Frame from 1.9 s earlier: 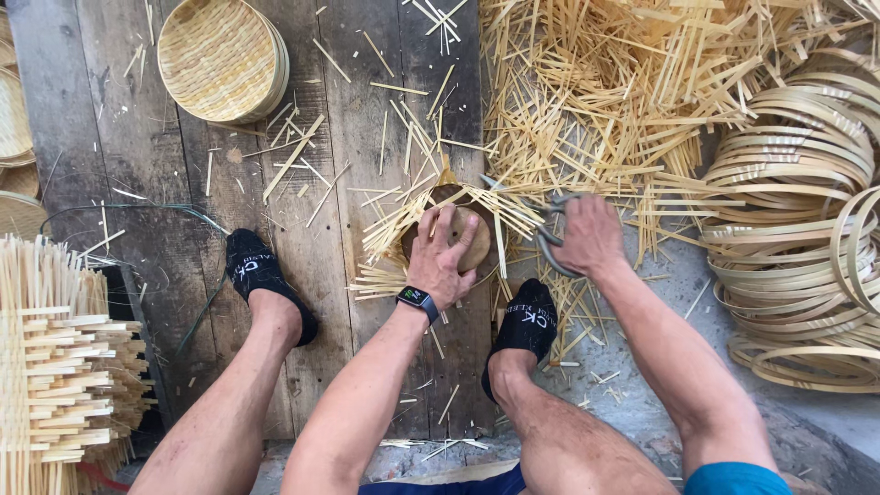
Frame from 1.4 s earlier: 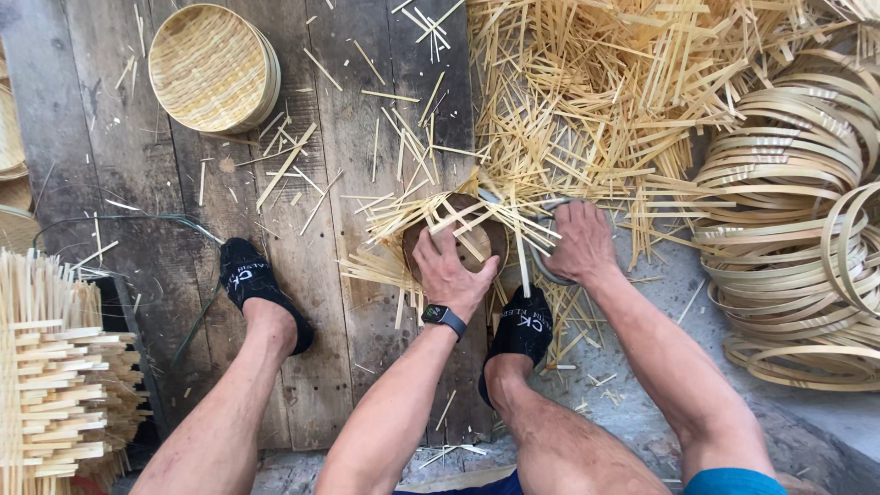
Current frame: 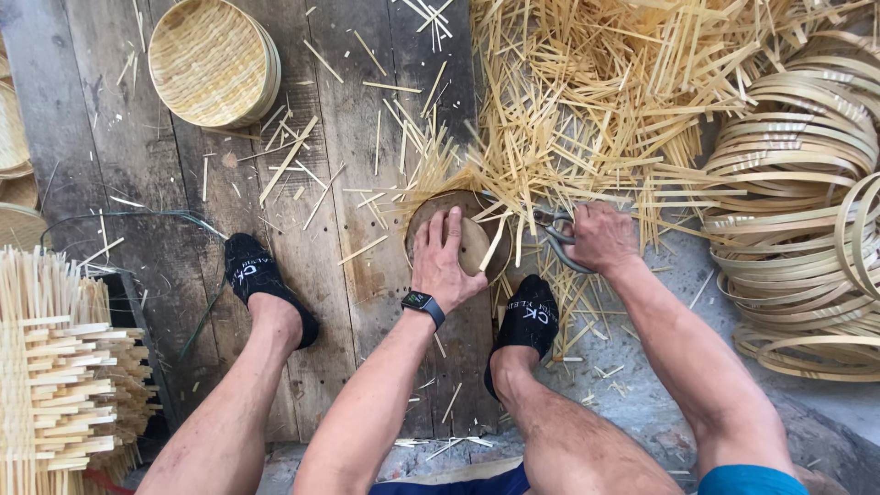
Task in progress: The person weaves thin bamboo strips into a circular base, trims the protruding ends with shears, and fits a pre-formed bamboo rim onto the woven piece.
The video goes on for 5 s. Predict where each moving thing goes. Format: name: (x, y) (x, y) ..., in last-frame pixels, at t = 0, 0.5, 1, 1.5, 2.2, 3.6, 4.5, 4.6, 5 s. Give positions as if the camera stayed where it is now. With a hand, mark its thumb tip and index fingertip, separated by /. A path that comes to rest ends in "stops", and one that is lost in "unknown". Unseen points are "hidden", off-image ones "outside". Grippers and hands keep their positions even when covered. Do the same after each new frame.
large metal shears: (549, 226) (544, 223) (540, 223) (530, 221) (600, 202) stops
round wooden mold with knob: (459, 241) (458, 243) (460, 249) (454, 250) (460, 257) (457, 260) (486, 268) (489, 263) (547, 241)
round woven bamboo tray: (459, 242) (457, 244) (459, 250) (453, 251) (459, 257) (458, 259) (474, 257) (475, 254) (414, 240)
left hand: (479, 274)/(456, 206) (486, 270)/(471, 211) (471, 288)/(494, 233) (468, 287)/(488, 231) (448, 201)/(431, 190) (407, 245)/(403, 241) (463, 264)/(460, 242) (458, 266)/(455, 240) (364, 210)/(363, 215)
right hand: (564, 230)/(585, 217) (552, 231)/(580, 215) (549, 231)/(573, 214) (537, 230)/(563, 209) (582, 262)/(604, 249) (503, 263)/(502, 258) (470, 280)/(504, 226) (476, 278)/(507, 229) (581, 239)/(557, 222)

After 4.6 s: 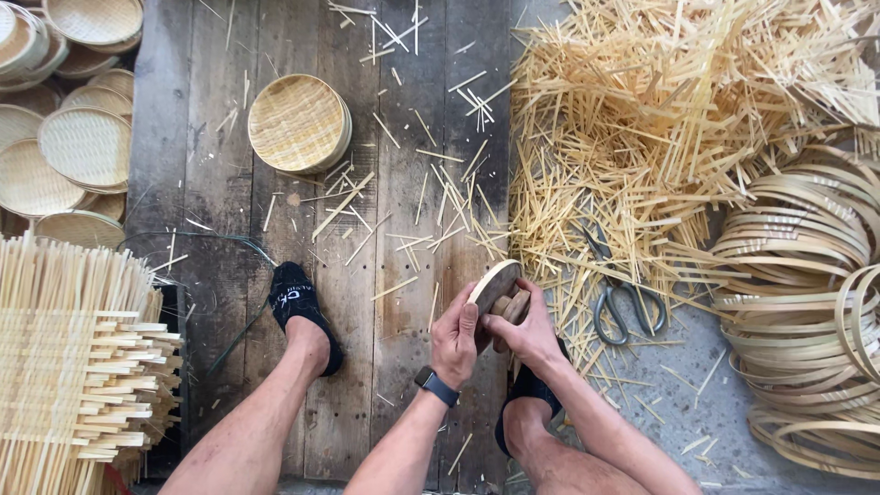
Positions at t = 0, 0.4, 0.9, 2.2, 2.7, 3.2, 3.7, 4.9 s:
round wooden mold with knob: (500, 305) (554, 294) (526, 321) (497, 293) (467, 264) (459, 265) (459, 265) hidden
round woven bamboo tray: (488, 298) (433, 287) (419, 273) (294, 109) (294, 101) stops
woven bamboo mat with protruding strips: (58, 371) (58, 371) (58, 371) (58, 371) (58, 371) (43, 377) outside (475, 268)
left hand: (472, 306)/(471, 285) (393, 253)/(390, 258) (469, 292)/(461, 271) (305, 155)/(315, 141) (117, 336)/(107, 289) (134, 391)/(121, 383) outside (466, 386)/(467, 328)
right hand: (487, 323)/(519, 283) (587, 299)/(566, 282) (563, 324)/(549, 313) (542, 310)/(534, 330) (502, 304)/(509, 314) (503, 330)/(506, 323) (497, 328)/(500, 322) (543, 313)/(545, 313)

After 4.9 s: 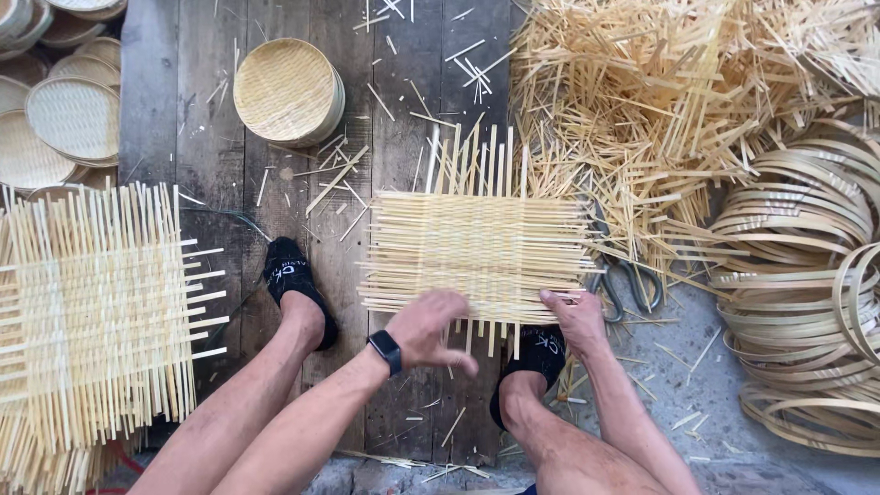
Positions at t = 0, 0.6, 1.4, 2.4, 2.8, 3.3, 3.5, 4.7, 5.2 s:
woven bamboo mat with protruding strips: (474, 250) (467, 250) (467, 244) (466, 221) (468, 222) (474, 243) stops
bamboo rim hoop: hidden hidden hidden outside outside (570, 331) (556, 374) (528, 313) (518, 304)
left hand: (464, 369)/(465, 310) (450, 286)/(419, 251) (452, 284)/(418, 246) (468, 293)/(477, 244) (482, 284)/(484, 234) (518, 271)/(522, 272) (514, 272)/(520, 287) (473, 230)/(481, 255) (461, 227)/(450, 254)
right hand: (542, 296)/(544, 298) (505, 289)/(557, 253) (491, 285)/(516, 255) (856, 296)/outside outside (599, 308)/(624, 283) (551, 307)/(570, 295) (598, 254)/(573, 271) (592, 238)/(584, 280)

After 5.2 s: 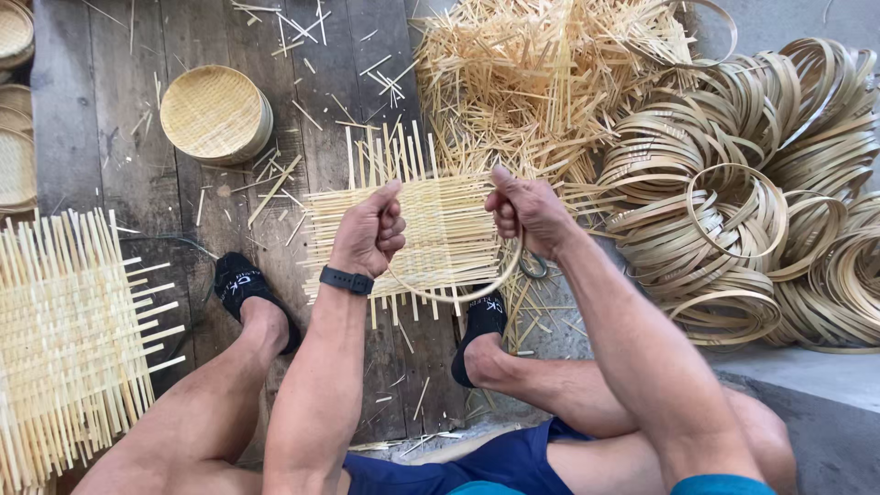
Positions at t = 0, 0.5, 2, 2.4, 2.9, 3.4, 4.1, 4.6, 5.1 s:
woven bamboo mat with protruding strips: (410, 237) (410, 237) (410, 237) (410, 237) (410, 237) (410, 237) (406, 196) (402, 212) (392, 227)
bamboo rim hoop: (451, 241) (430, 236) (405, 226) (404, 227) (405, 226) (403, 225) (406, 210) (403, 220) (392, 232)
left hand: (391, 183)/(385, 208) (358, 193)/(366, 216) (360, 230)/(351, 224) (361, 227)/(356, 226) (359, 227)/(353, 222) (356, 218)/(349, 216) (399, 167)/(397, 168) (398, 172)/(393, 181) (396, 203)/(385, 186)
right hand: (499, 171)/(500, 208) (496, 189)/(478, 211) (448, 214)/(454, 210) (448, 213)/(453, 210) (448, 214)/(454, 210) (448, 213)/(455, 209) (389, 255)/(379, 224) (409, 173)/(410, 177) (488, 160)/(495, 175)

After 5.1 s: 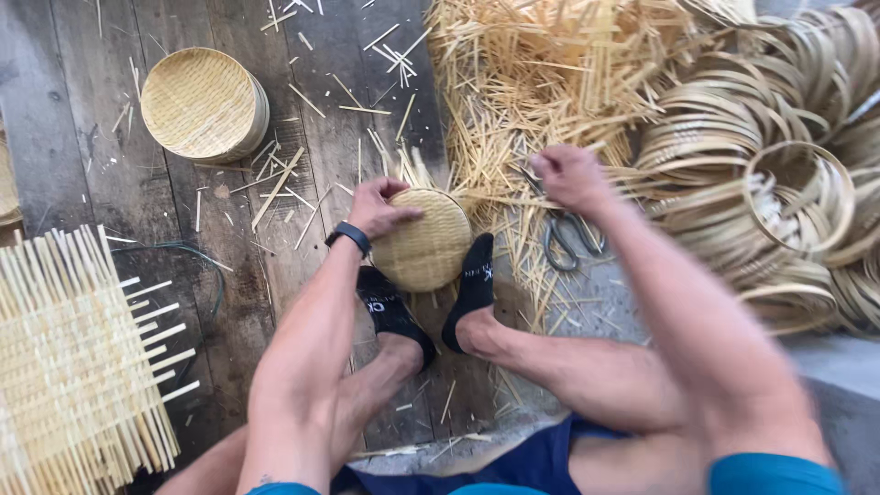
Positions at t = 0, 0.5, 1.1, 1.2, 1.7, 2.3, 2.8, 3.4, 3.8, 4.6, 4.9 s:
large metal shears: (564, 227) (576, 221) (607, 274) (619, 301) (586, 76) (552, 234) (489, 226) (495, 212) (486, 212) (501, 206) (501, 213)
round wooden mold with knob: hidden (434, 256) (420, 227) (420, 225) (417, 229) (421, 224) (422, 223) (429, 229) (430, 239) (426, 229) (420, 228)
left hand: (423, 208)/(411, 185) (430, 321)/(438, 309) (457, 256)/(415, 199) (455, 255)/(417, 198) (458, 254)/(409, 200) (447, 259)/(445, 199) (454, 248)/(417, 199) (446, 268)/(441, 209) (439, 278)/(447, 218) (442, 264)/(444, 215) (445, 262)/(425, 216)
right hand: (534, 158)/(541, 172) (586, 254)/(602, 236) (643, 307)/(636, 270) (646, 327)/(642, 302) (603, 98)/(605, 96) (530, 263)/(546, 272) (488, 237)/(513, 219) (520, 218)/(530, 211) (509, 214)/(519, 205) (503, 219)/(526, 191) (522, 221)/(536, 212)

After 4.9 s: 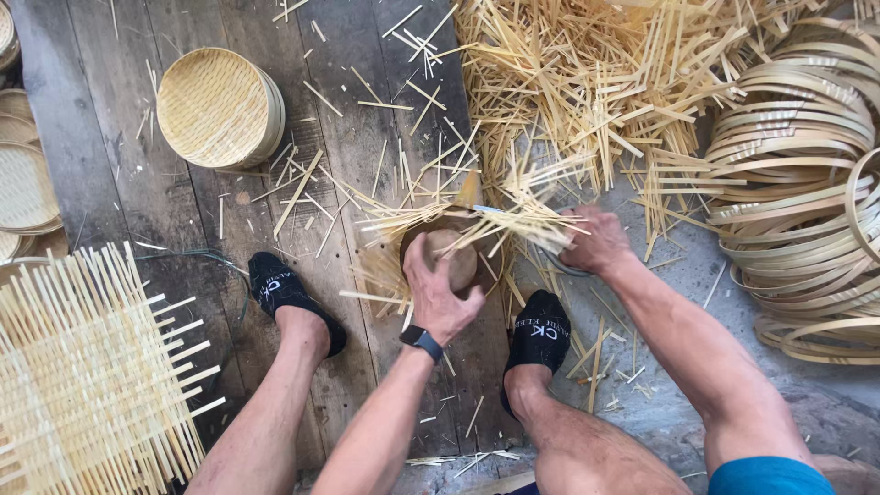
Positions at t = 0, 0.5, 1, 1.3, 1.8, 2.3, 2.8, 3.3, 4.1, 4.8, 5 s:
large metal shears: (533, 230) (542, 230) (535, 233) (528, 232) (533, 229) (537, 231) (533, 231) (531, 224) (537, 231) (640, 241) (624, 139)
round wooden mold with knob: (448, 257) (448, 256) (459, 259) (455, 258) (452, 258) (453, 258) (448, 260) (455, 264) (454, 268) (461, 268) (464, 277)
woven bamboo mat with protruding strips: (448, 257) (448, 256) (459, 259) (455, 258) (452, 258) (453, 258) (448, 260) (455, 264) (454, 268) (461, 268) (464, 277)
bamboo rim hoop: hidden hidden hidden hidden (452, 259) (453, 260) (448, 261) (455, 266) (454, 269) (461, 268) (464, 275)
left hand: (475, 290)/(452, 246) (467, 284)/(459, 231) (494, 281)/(455, 230) (483, 279)/(459, 230) (473, 290)/(465, 231) (480, 290)/(466, 227) (479, 297)/(479, 241) (473, 306)/(492, 262) (491, 275)/(457, 235) (458, 231)/(441, 215) (471, 237)/(449, 221)
right hand: (557, 237)/(572, 226) (561, 232)/(564, 226) (560, 243)/(564, 232) (550, 247)/(557, 234) (556, 241)/(563, 228) (554, 240)/(565, 223) (559, 239)/(564, 236) (549, 236)/(567, 236) (557, 234)/(578, 240) (620, 264)/(643, 255) (620, 160)/(655, 171)

